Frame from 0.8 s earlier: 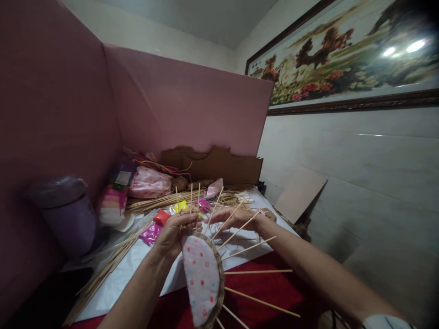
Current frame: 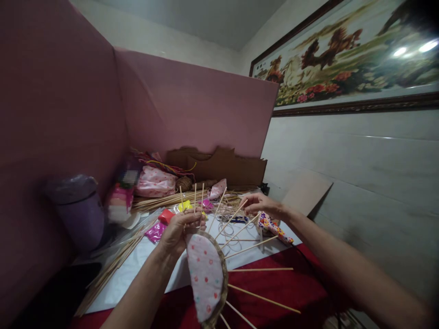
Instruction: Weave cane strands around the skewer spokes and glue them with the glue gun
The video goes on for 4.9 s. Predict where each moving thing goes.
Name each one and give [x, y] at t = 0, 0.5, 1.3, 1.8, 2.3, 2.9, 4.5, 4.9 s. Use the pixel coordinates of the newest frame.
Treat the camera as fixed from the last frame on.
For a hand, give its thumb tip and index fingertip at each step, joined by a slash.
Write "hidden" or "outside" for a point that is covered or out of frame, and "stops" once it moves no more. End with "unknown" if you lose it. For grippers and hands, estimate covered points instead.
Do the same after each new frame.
right hand: [245, 212]/[241, 209] [245, 197]/[245, 196] [242, 227]/[241, 226] [236, 229]/[235, 230] stops

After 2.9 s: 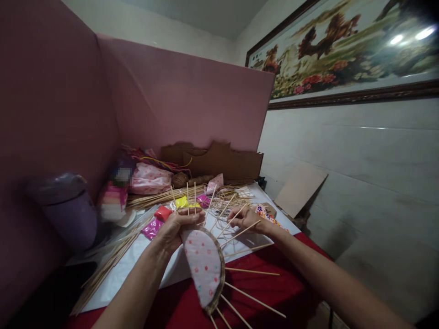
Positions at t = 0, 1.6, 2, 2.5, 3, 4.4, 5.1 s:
floral-patterned glue gun: [265, 215] [265, 215] [268, 216] [278, 208] [275, 212] [238, 217] [244, 208]

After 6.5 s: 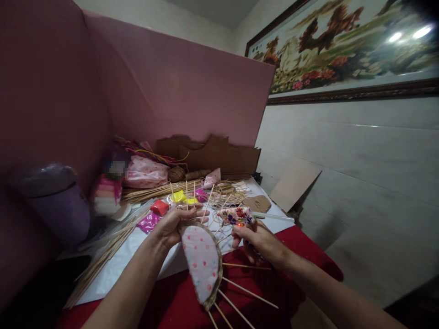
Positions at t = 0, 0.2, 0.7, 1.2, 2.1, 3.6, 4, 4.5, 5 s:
half-round polka-dot basket with skewer spokes: [202, 260] [202, 260] [202, 261] [202, 261] [202, 261] [202, 262] [202, 262] [201, 261] [191, 251]
floral-patterned glue gun: [240, 218] [240, 218] [242, 215] [242, 213] [243, 213] [243, 211] [244, 211] [256, 204] [272, 205]
left hand: [199, 213]/[202, 205] [199, 212]/[202, 205] [200, 213]/[203, 205] [200, 212]/[203, 205] [201, 212]/[203, 205] [201, 213]/[203, 206] [200, 212]/[203, 206] [199, 212]/[201, 206] [186, 207]/[189, 200]
right hand: [234, 225]/[234, 241] [233, 224]/[233, 239] [235, 219]/[235, 234] [234, 218]/[236, 233] [235, 217]/[238, 234] [235, 216]/[237, 230] [235, 216]/[236, 231] [250, 204]/[244, 216] [268, 210]/[270, 209]

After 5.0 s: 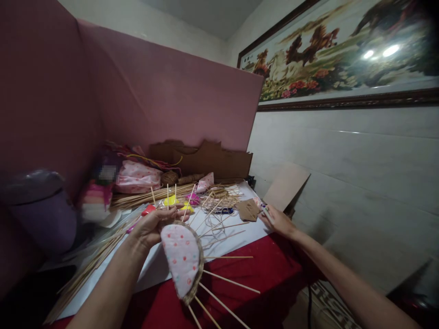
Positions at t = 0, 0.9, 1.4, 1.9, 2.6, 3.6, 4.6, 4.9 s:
floral-patterned glue gun: [263, 208] [258, 220] stops
right hand: [259, 214]/[261, 213] [216, 209]/[213, 210] [211, 212]/[210, 213] [209, 210]/[210, 212] stops

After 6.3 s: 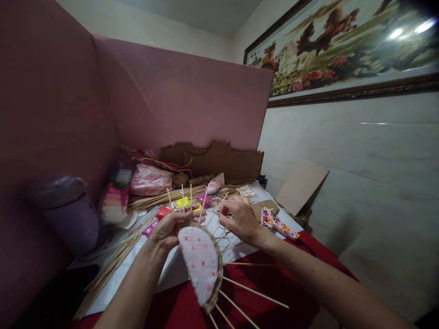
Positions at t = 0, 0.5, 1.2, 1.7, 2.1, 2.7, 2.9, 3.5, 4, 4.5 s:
half-round polka-dot basket with skewer spokes: [200, 261] [201, 262] [200, 262] [200, 262] [200, 262] [191, 246] [191, 248] [192, 254] stops
left hand: [193, 216]/[196, 207] [193, 215]/[197, 205] [194, 215]/[197, 206] [194, 215]/[197, 207] [193, 215]/[196, 207] [180, 208]/[185, 198] [182, 208]/[187, 199] [183, 210]/[188, 199] [182, 208]/[188, 197] [179, 207]/[185, 196]
right hand: [222, 213]/[223, 217] [222, 213]/[223, 217] [222, 213]/[223, 217] [221, 213]/[222, 216] [222, 207]/[221, 213] [257, 207]/[252, 213] [240, 221]/[237, 210] [240, 209]/[237, 206] [237, 193]/[235, 193] [232, 180]/[234, 181]

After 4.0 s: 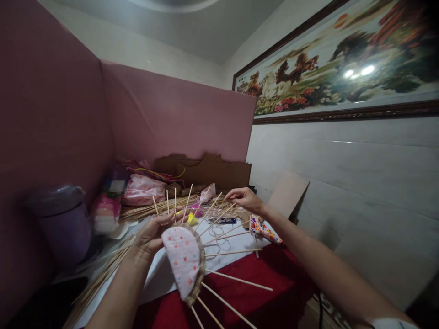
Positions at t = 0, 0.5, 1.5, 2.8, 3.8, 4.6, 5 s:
half-round polka-dot basket with skewer spokes: [184, 260] [183, 259] [186, 255] [189, 249] stops
right hand: [227, 201]/[225, 201] [223, 188]/[224, 189] [228, 221]/[227, 225] [226, 224]/[226, 230] [226, 220]/[229, 227] [226, 216]/[231, 229] [227, 212]/[232, 224]

